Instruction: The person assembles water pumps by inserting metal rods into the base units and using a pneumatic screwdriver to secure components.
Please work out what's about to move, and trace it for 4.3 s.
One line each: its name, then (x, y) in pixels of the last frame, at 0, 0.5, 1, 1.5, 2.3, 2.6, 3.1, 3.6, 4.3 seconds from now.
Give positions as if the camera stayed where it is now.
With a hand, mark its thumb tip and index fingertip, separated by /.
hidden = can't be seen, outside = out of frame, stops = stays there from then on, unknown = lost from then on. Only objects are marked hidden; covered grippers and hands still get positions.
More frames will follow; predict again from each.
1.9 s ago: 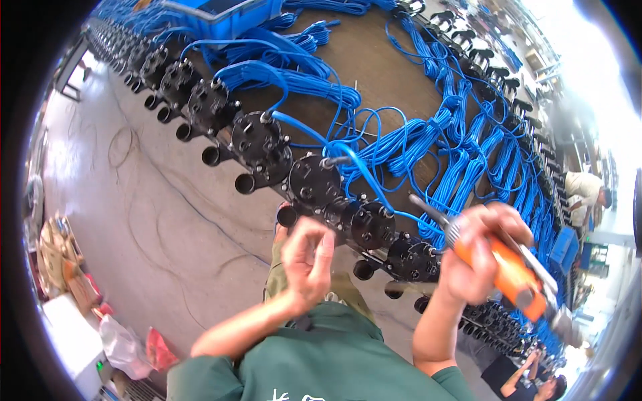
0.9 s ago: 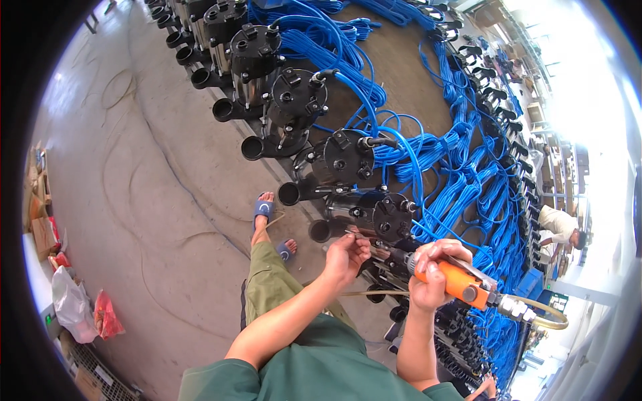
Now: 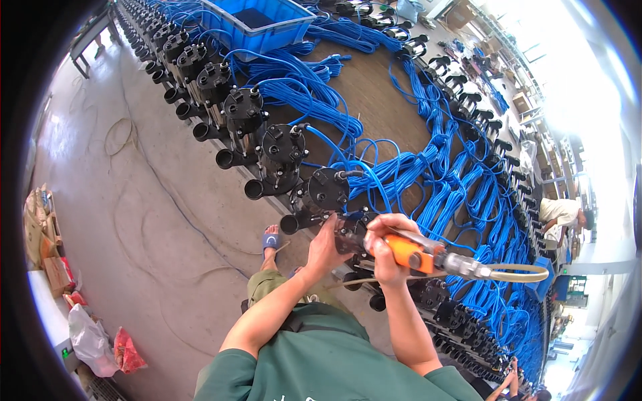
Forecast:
orange pneumatic screwdriver with air hose: (406, 251) (431, 221) (419, 203) (419, 216) (438, 270) (415, 266) (499, 333) (474, 331) (464, 283)
left hand: (351, 252)/(333, 213) (354, 256)/(342, 212) (351, 258)/(346, 212) (335, 250)/(320, 219) (349, 262)/(351, 257) (349, 262)/(350, 259) (430, 216)/(425, 211) (375, 251)/(386, 262) (379, 259)/(379, 260)
right hand: (376, 239)/(383, 219) (400, 208)/(409, 187) (397, 195)/(406, 175) (405, 212)/(410, 206) (415, 261)/(422, 250) (395, 265)/(402, 255) (491, 313)/(502, 306) (461, 314)/(471, 315) (450, 267)/(460, 265)

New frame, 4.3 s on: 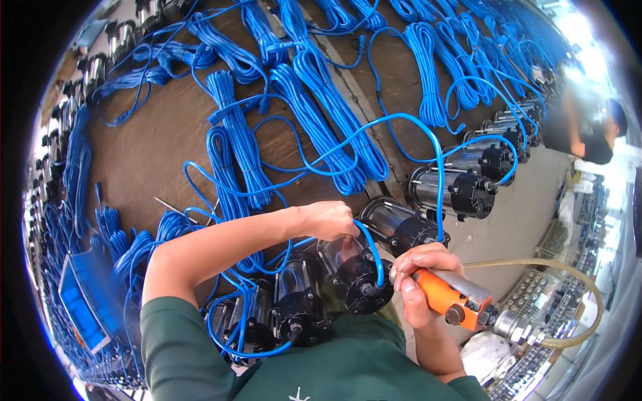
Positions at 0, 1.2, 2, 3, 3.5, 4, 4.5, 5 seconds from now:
orange pneumatic screwdriver with air hose: (443, 295) (443, 294) (389, 351) (465, 364) (469, 326) (448, 310) (404, 347) (389, 324)
left hand: (345, 237)/(345, 236) (308, 266)/(311, 255) (322, 252)/(324, 247) (363, 267)/(372, 260) (366, 240)/(372, 238) (363, 245)/(372, 242) (371, 247)/(320, 262) (371, 246)/(323, 253)
right hand: (406, 281)/(418, 258) (401, 278)/(413, 260) (350, 328)/(356, 323) (419, 359)/(406, 361) (446, 321)/(442, 314) (418, 307)/(413, 305) (373, 344)/(362, 348) (346, 322)/(323, 321)

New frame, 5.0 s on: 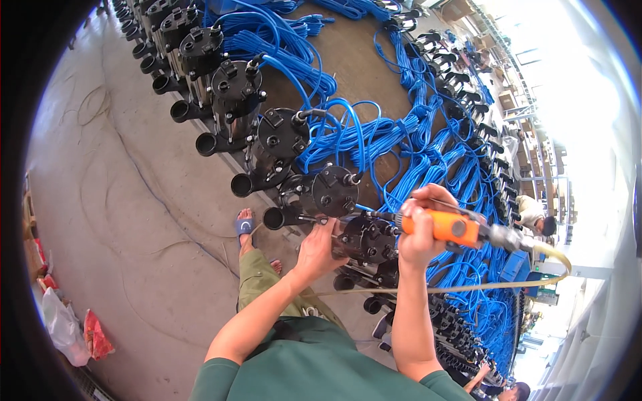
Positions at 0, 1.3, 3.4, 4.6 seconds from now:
orange pneumatic screwdriver with air hose: (443, 227) (453, 281) (472, 319) (462, 296)
left hand: (344, 259)/(333, 216) (337, 266)/(337, 258) (368, 251)/(372, 261) (374, 262)/(371, 267)
right hand: (414, 208)/(425, 187) (435, 265)/(449, 252) (457, 300)/(468, 297) (446, 281)/(460, 278)

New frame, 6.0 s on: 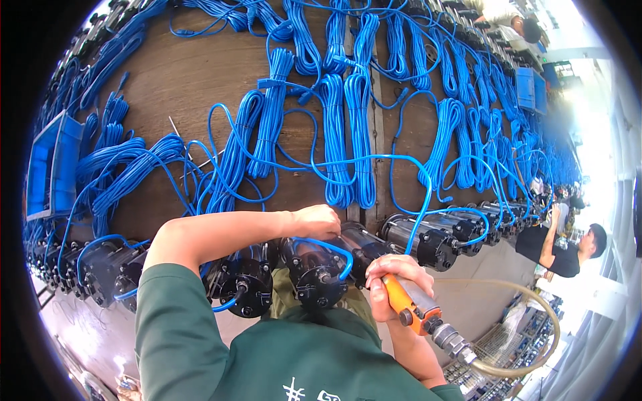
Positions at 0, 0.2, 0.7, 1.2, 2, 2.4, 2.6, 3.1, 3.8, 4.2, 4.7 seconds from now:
orange pneumatic screwdriver with air hose: (406, 301) (411, 294) (492, 335) (470, 303) (449, 280) (445, 293) (423, 306) (429, 271) (437, 251) (437, 239) (425, 238)
left hand: (332, 239)/(334, 236) (328, 225)/(327, 221) (364, 304)/(370, 304) (370, 248)/(375, 249) (376, 260)/(340, 263) (375, 250)/(335, 241) (375, 251)/(337, 242) (380, 256)/(346, 234) (368, 250)/(343, 243) (362, 248)/(333, 243) (380, 249)/(373, 238)
right hand: (379, 275)/(387, 264) (380, 270)/(385, 258) (467, 328)/(485, 311) (450, 299)/(455, 279) (425, 279)/(422, 264) (419, 293)/(415, 279) (392, 307)/(385, 296) (395, 271)/(390, 250) (413, 257)/(418, 249) (413, 254)/(416, 248) (407, 254)/(407, 245)

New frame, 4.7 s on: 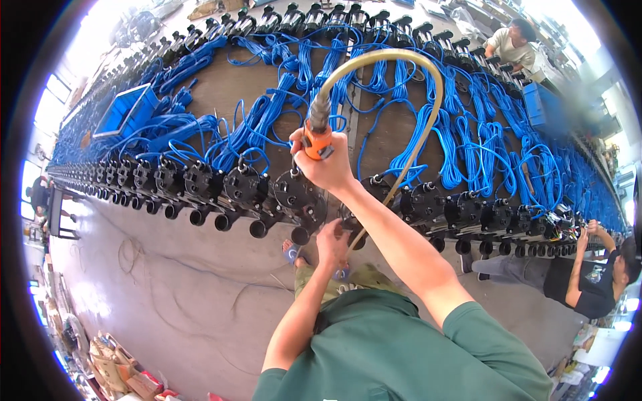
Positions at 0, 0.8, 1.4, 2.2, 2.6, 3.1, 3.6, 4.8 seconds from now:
orange pneumatic screwdriver with air hose: (316, 142) (375, 185) (401, 207) (457, 184) (428, 180) (431, 179) (391, 161) (412, 205)
left hand: (346, 233)/(340, 221) (347, 225)/(346, 221) (338, 219)/(337, 214) (361, 206)/(368, 212) (362, 209)/(365, 210) (340, 208)/(349, 206) (342, 210)/(349, 209) (339, 201)/(359, 200)
right hand: (297, 151)/(294, 140) (347, 194)/(342, 179) (376, 201)/(374, 176) (426, 181)/(444, 168) (404, 173)/(415, 165) (409, 173)/(423, 162) (369, 160)/(379, 147) (430, 194)/(442, 183)

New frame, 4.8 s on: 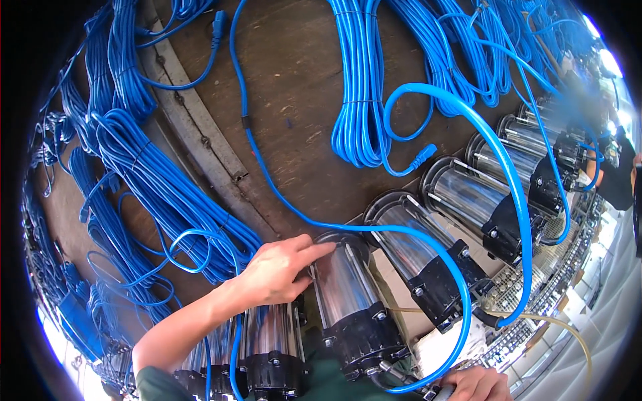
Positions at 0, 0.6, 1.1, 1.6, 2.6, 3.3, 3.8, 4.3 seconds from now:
orange pneumatic screwdriver with air hose: (443, 393) (442, 392) (441, 393) (438, 396) (505, 400) (487, 366) (491, 364) (489, 382)
black and steel water pump with blue cable: (351, 306) (351, 306) (351, 306) (351, 306) (351, 306) (287, 256) (351, 320) (351, 321)
left hand: (303, 277)/(326, 247) (303, 272)/(328, 247) (301, 274)/(327, 246) (305, 268)/(327, 247) (381, 347)/(392, 330) (271, 284)/(262, 192) (357, 338)/(370, 320) (310, 289)/(315, 273)
right hand: outside outside outside outside outside/(504, 394) (482, 353)/(495, 350) (482, 351)/(498, 348) (474, 385)/(482, 373)

